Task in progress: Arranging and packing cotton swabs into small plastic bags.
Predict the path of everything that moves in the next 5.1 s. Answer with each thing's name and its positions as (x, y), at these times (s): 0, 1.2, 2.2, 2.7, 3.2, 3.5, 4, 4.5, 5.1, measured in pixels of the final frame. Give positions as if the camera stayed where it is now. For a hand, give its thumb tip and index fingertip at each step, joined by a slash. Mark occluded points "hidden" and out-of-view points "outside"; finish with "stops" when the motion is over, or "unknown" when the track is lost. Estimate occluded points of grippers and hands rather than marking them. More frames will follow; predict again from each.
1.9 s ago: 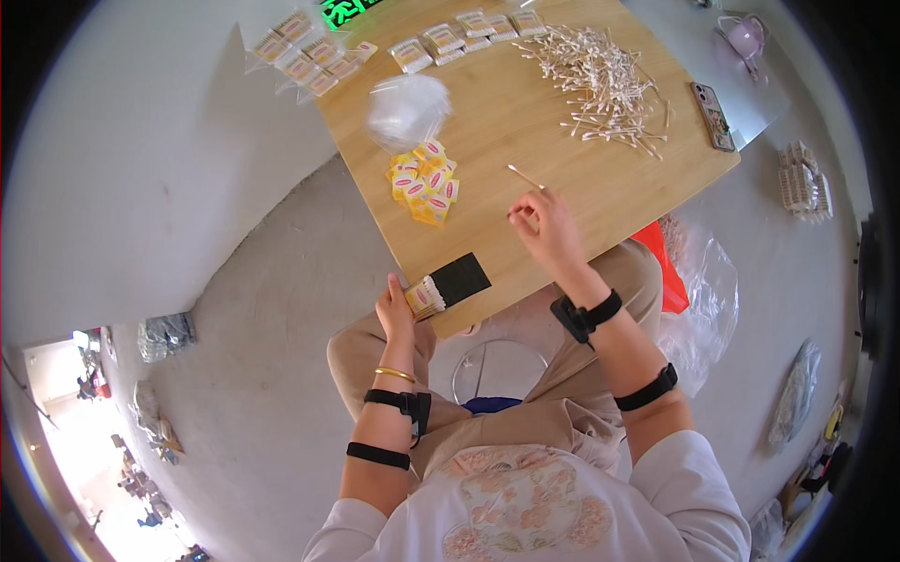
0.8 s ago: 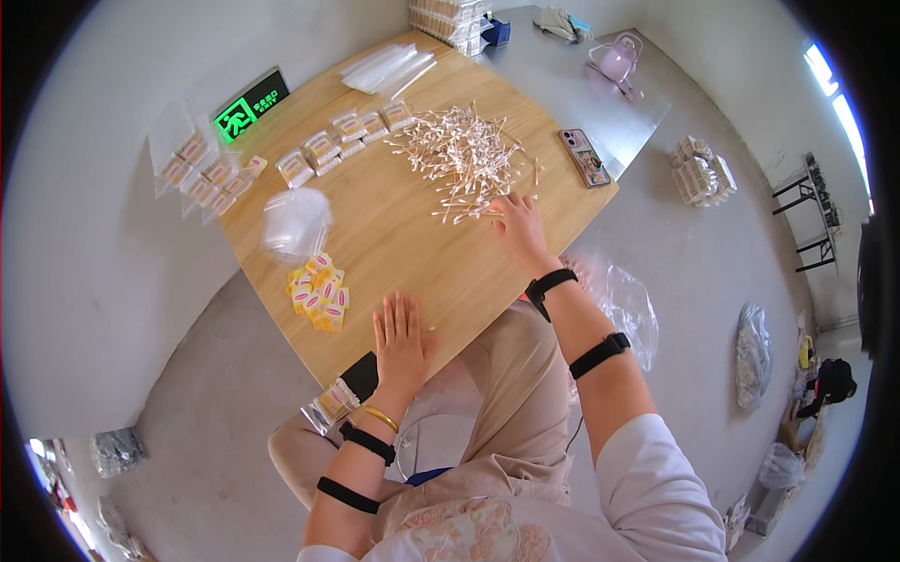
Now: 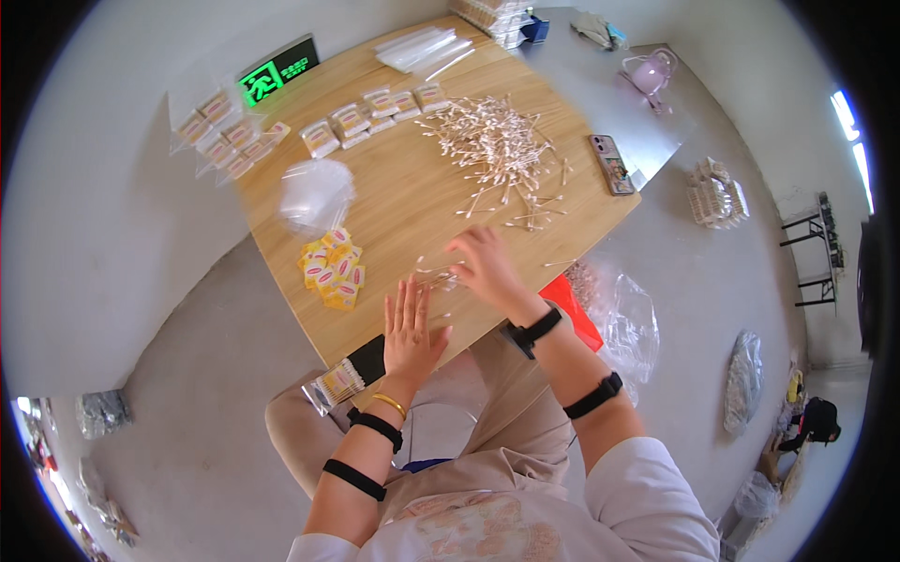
left hand: (445, 329)/(426, 285) (394, 284)/(384, 261) (403, 291)/(405, 280) (418, 285)/(423, 279) (414, 282)/(414, 281) (405, 280)/(404, 280) (425, 312)/(426, 304) (459, 349)/(442, 302) (450, 323)/(417, 283)
right hand: (456, 268)/(453, 252) (504, 249)/(496, 240) (473, 293)/(476, 282) (465, 297)/(469, 291) (466, 296)/(469, 293) (463, 297)/(465, 294) (469, 274)/(471, 268) (441, 274)/(444, 277) (445, 271)/(446, 268)

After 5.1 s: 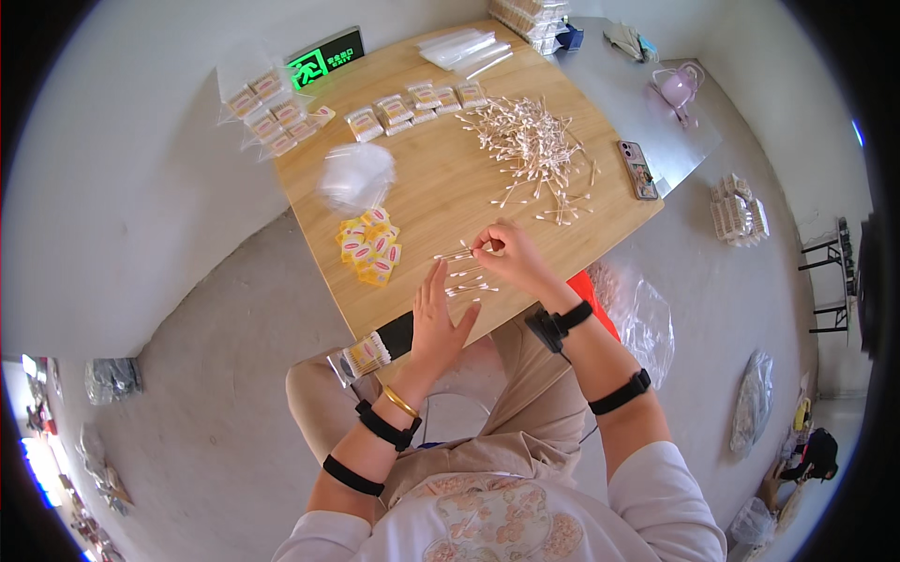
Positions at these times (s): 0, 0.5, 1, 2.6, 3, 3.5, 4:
wooden cotton swab: (481, 247) (501, 307) (664, 307) hidden hidden hidden hidden
left hand: (478, 305)/(450, 264) (492, 325)/(501, 325) (467, 349)/(472, 333) (477, 333)/(464, 288) unknown
right hand: (477, 255)/(478, 253) (508, 305)/(500, 304) (649, 310)/(652, 304) (488, 283)/(492, 281) (495, 280)/(497, 277) (504, 292)/(503, 288) (500, 301)/(499, 291)

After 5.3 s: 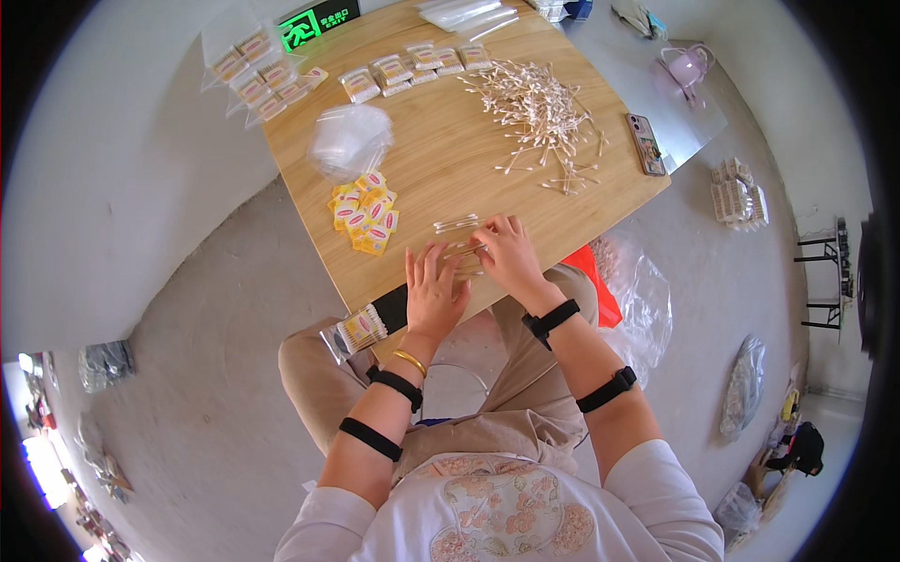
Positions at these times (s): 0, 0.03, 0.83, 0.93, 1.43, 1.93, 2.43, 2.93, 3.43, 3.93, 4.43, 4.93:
wooden cotton swab: hidden hidden hidden hidden hidden hidden hidden (522, 176) (453, 217) (468, 223) hidden hidden
left hand: (464, 283)/(458, 257) (464, 283)/(458, 257) (466, 282)/(460, 257) (465, 282)/(461, 257) (465, 282)/(460, 258) (465, 282)/(452, 249) (468, 274)/(450, 234) (468, 254)/(454, 218) (454, 273)/(441, 243) (465, 268)/(454, 232) (462, 275)/(447, 234) (458, 274)/(426, 234)
right hand: (483, 252)/(474, 241) (480, 253)/(472, 243) (484, 235)/(472, 231) (484, 229)/(473, 224) (480, 233)/(470, 231) (504, 230)/(494, 219) (487, 242)/(476, 234) (527, 194)/(520, 176) (461, 213)/(464, 212) (470, 209)/(468, 209) (498, 262)/(500, 239) (460, 281)/(478, 223)

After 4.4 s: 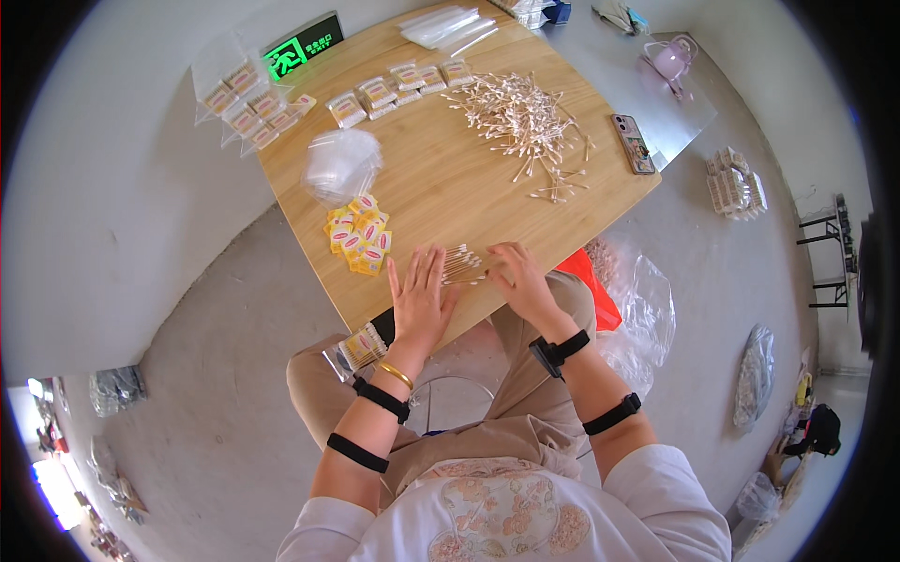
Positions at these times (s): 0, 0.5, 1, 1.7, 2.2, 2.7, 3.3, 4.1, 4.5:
left hand: (457, 290)/(440, 250) (453, 288)/(420, 252) unknown
right hand: (492, 274)/(492, 252) (456, 295)/(469, 238) (461, 296)/(475, 240) (481, 261)/(488, 222) (508, 268)/(507, 253) (497, 281)/(497, 275) (493, 279)/(497, 275) (476, 276)/(466, 261) (471, 275)/(461, 262)

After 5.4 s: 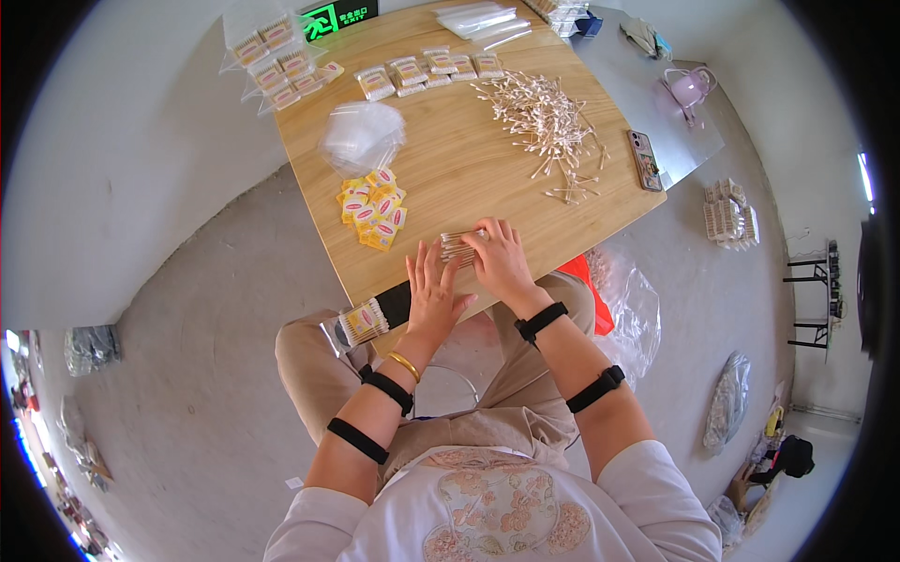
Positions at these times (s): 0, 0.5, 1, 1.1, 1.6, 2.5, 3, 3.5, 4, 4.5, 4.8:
wooden cotton swab: hidden hidden hidden hidden hidden (461, 235) (462, 226) (474, 272) (491, 333) (604, 302) hidden
left hand: (472, 298)/(460, 256) (475, 295)/(456, 246) (464, 264)/(440, 221) (454, 250)/(436, 218) (438, 243)/(432, 224) (438, 233)/(436, 231) (440, 225)/(438, 224) (462, 285)/(452, 283) (473, 332)/(469, 332) (486, 351)/(477, 318) (460, 327)/(451, 310)
right hand: (478, 255)/(465, 239) (482, 247)/(468, 232) (504, 250)/(494, 231) (501, 251)/(493, 231) (492, 261)/(488, 235) (495, 258)/(492, 233) (494, 250)/(495, 231) (486, 270)/(476, 273) (512, 345)/(516, 337) (595, 308)/(602, 303) (606, 288)/(614, 283)

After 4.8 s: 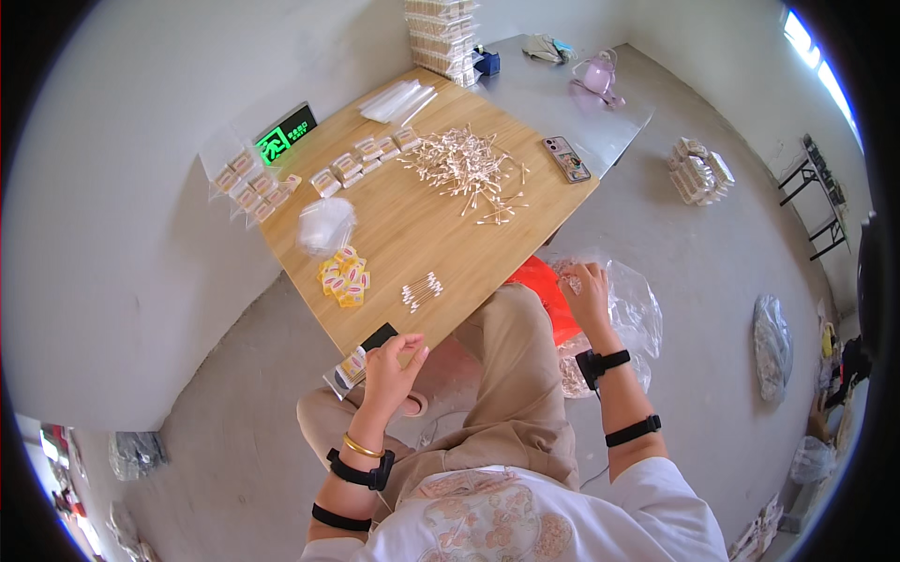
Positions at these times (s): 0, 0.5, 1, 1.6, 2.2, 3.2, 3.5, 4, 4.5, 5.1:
wooden cotton swab: hidden (497, 223) (415, 281) (487, 267) (423, 283) hidden hidden hidden hidden hidden
wooden cotton swab: hidden hidden hidden hidden hidden (409, 294) (507, 285) hidden hidden hidden
wooden cotton swab: hidden hidden hidden hidden hidden hidden hidden (517, 215) (444, 252) (457, 269)
left hand: (426, 351)/(418, 341) (418, 361)/(413, 353) (439, 348)/(435, 340) (426, 300)/(410, 280) (426, 330)/(403, 308) (407, 302)/(391, 293) (449, 318)/(442, 306) (416, 344)/(411, 337) (417, 348)/(413, 343) (418, 304)/(404, 281)
right hand: (560, 282)/(566, 275) (498, 227)/(495, 223) (420, 276)/(417, 277) (486, 272)/(475, 265) (428, 279)/(428, 276) (422, 289)/(426, 287) (512, 292)/(511, 288) (520, 227)/(519, 218) (461, 245)/(457, 243) (462, 271)/(455, 268)

